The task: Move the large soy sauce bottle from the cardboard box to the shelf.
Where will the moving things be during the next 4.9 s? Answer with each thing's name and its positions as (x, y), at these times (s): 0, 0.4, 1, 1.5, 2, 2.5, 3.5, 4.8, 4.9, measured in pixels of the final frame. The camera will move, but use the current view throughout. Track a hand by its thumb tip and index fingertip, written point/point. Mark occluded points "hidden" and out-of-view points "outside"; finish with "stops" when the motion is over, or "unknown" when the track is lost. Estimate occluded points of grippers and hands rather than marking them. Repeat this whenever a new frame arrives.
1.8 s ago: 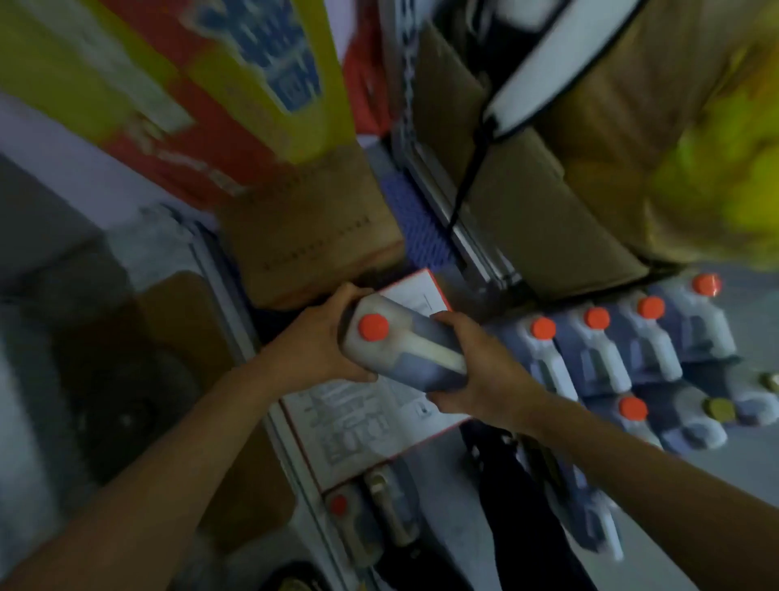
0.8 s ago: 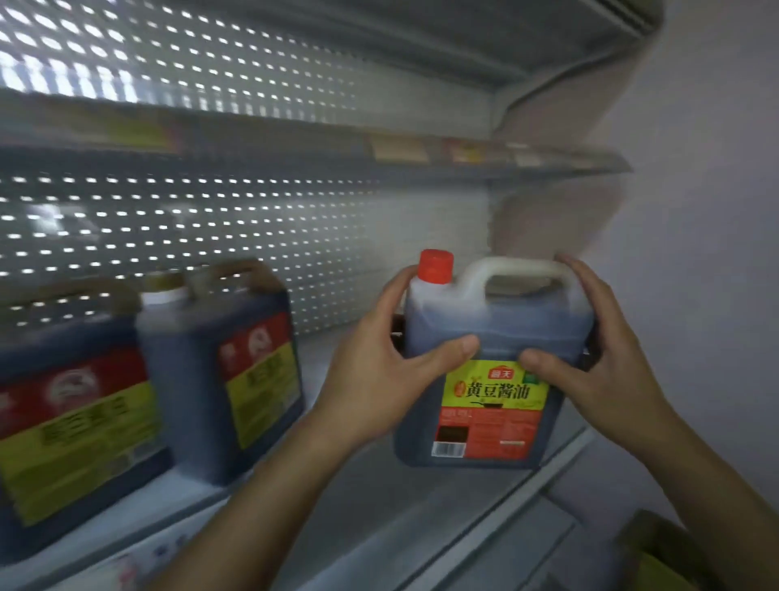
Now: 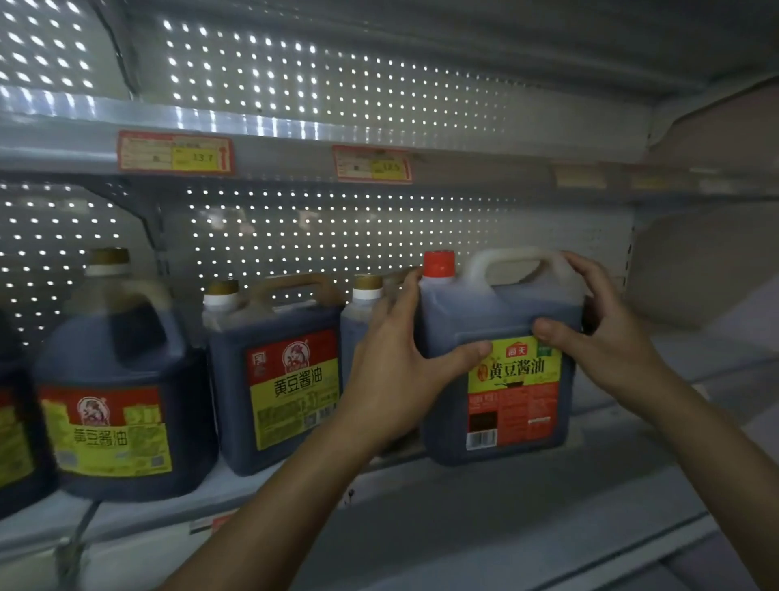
red-capped soy sauce jug: (502, 359) (503, 340) (460, 352) (466, 356) (489, 351) stops
left hand: (491, 344)/(439, 269) (533, 327)/(493, 277) (492, 330)/(469, 293) (498, 336)/(479, 277) (517, 367)/(513, 323) outside outside outside outside
right hand: (537, 326)/(554, 256) (566, 314)/(574, 254) (536, 321)/(546, 270) (530, 323)/(551, 265) (553, 368)/(570, 328) outside outside outside outside

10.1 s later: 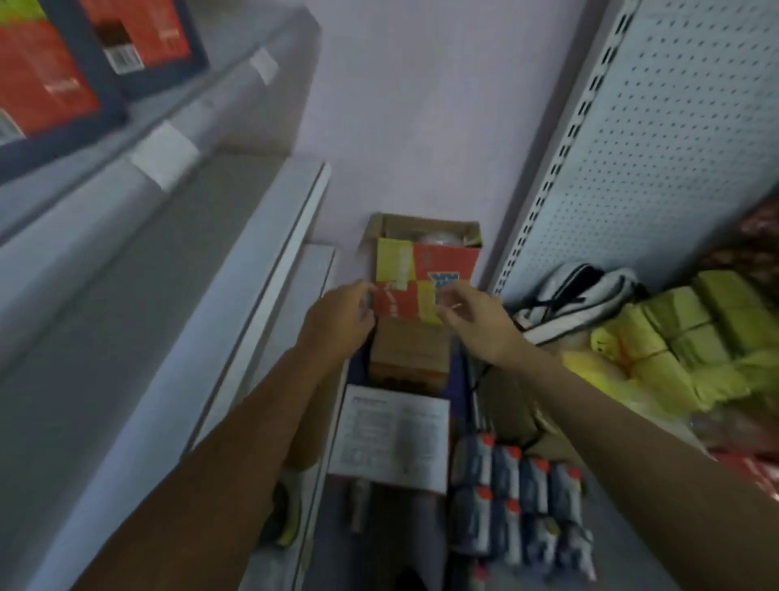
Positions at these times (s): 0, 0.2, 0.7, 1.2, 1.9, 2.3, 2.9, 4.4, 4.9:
gold-capped soy sauce jug: (358, 504) (358, 504) (358, 504) (355, 504) (367, 508) (382, 521) (383, 411) outside outside
left hand: (369, 311)/(374, 290) (373, 382)/(376, 366) (347, 531)/(350, 516) (353, 489)/(368, 475) (350, 523)/(353, 494) (373, 545)/(370, 512) (375, 427)/(367, 400) outside outside
right hand: (439, 307)/(437, 296) (436, 376)/(436, 369) (381, 520)/(382, 525) (338, 521)/(365, 510) (381, 527)/(380, 499) (398, 536)/(395, 506) (401, 422)/(400, 380) outside outside

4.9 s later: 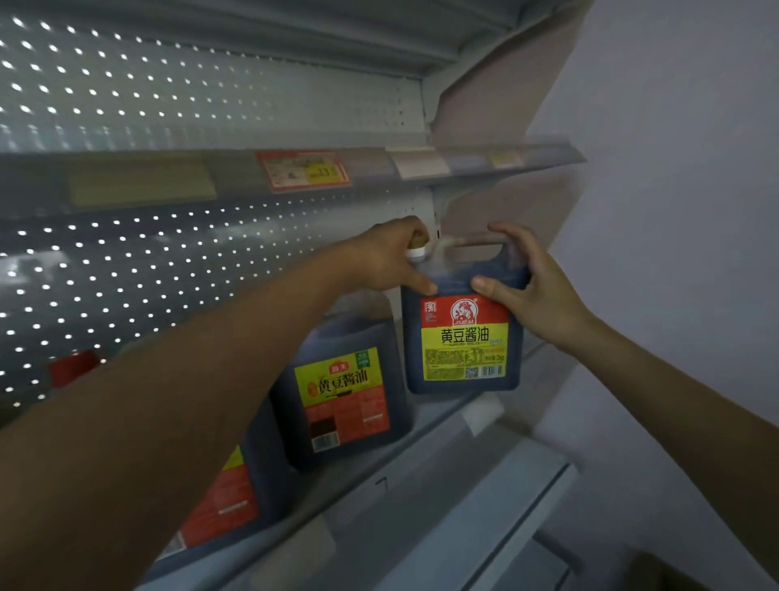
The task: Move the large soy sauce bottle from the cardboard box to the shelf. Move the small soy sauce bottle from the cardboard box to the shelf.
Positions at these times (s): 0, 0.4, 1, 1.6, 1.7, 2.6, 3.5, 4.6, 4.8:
gold-capped soy sauce jug: (464, 319) (443, 320) (436, 328) (437, 328) (437, 328) (330, 493) stops
left hand: (435, 287)/(427, 237) (409, 294)/(399, 251) (414, 298)/(389, 266) (416, 294)/(411, 251) (420, 283)/(411, 246) outside unknown
right hand: (475, 279)/(488, 229) (440, 281)/(453, 236) (435, 284)/(430, 247) (432, 286)/(440, 241) (432, 287)/(443, 243) outside unknown

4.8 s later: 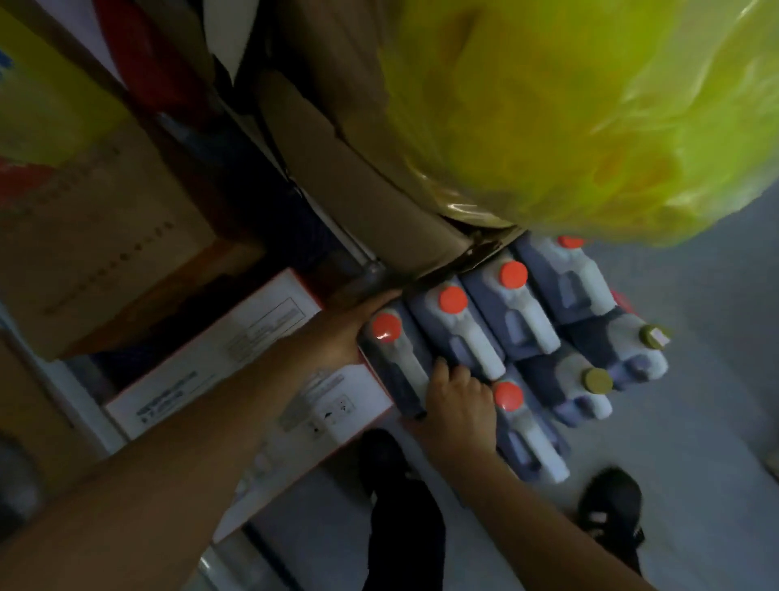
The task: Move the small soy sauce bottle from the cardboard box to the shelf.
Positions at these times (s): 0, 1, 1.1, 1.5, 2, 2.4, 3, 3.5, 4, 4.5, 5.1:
dark-labelled vinegar jug with orange cap: (397, 358) (277, 415) (220, 447) hidden hidden hidden hidden hidden hidden hidden hidden
left hand: (368, 348)/(394, 288) (254, 477)/(213, 393) (188, 540)/(116, 436) unknown
right hand: (403, 430)/(442, 381) (306, 447)/(305, 309) (278, 498)/(276, 305) unknown

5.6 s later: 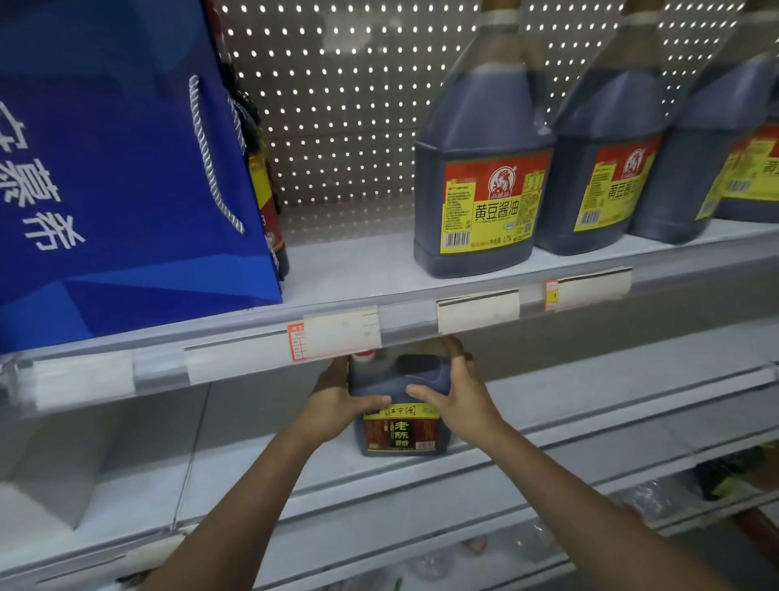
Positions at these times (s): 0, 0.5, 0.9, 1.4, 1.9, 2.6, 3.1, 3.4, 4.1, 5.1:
dark-labelled vinegar jug with orange cap: (400, 402) (401, 403) (403, 403) (413, 411) (429, 426) (583, 460) hidden hidden hidden hidden
left hand: (389, 398)/(369, 353) (395, 400)/(372, 351) (394, 400)/(368, 351) (385, 408)/(355, 351) (401, 429)/(374, 373) outside outside outside outside outside
right hand: (409, 382)/(438, 333) (412, 384)/(438, 339) (415, 388)/(437, 360) (434, 397)/(448, 336) (454, 409)/(456, 349) outside outside outside outside outside

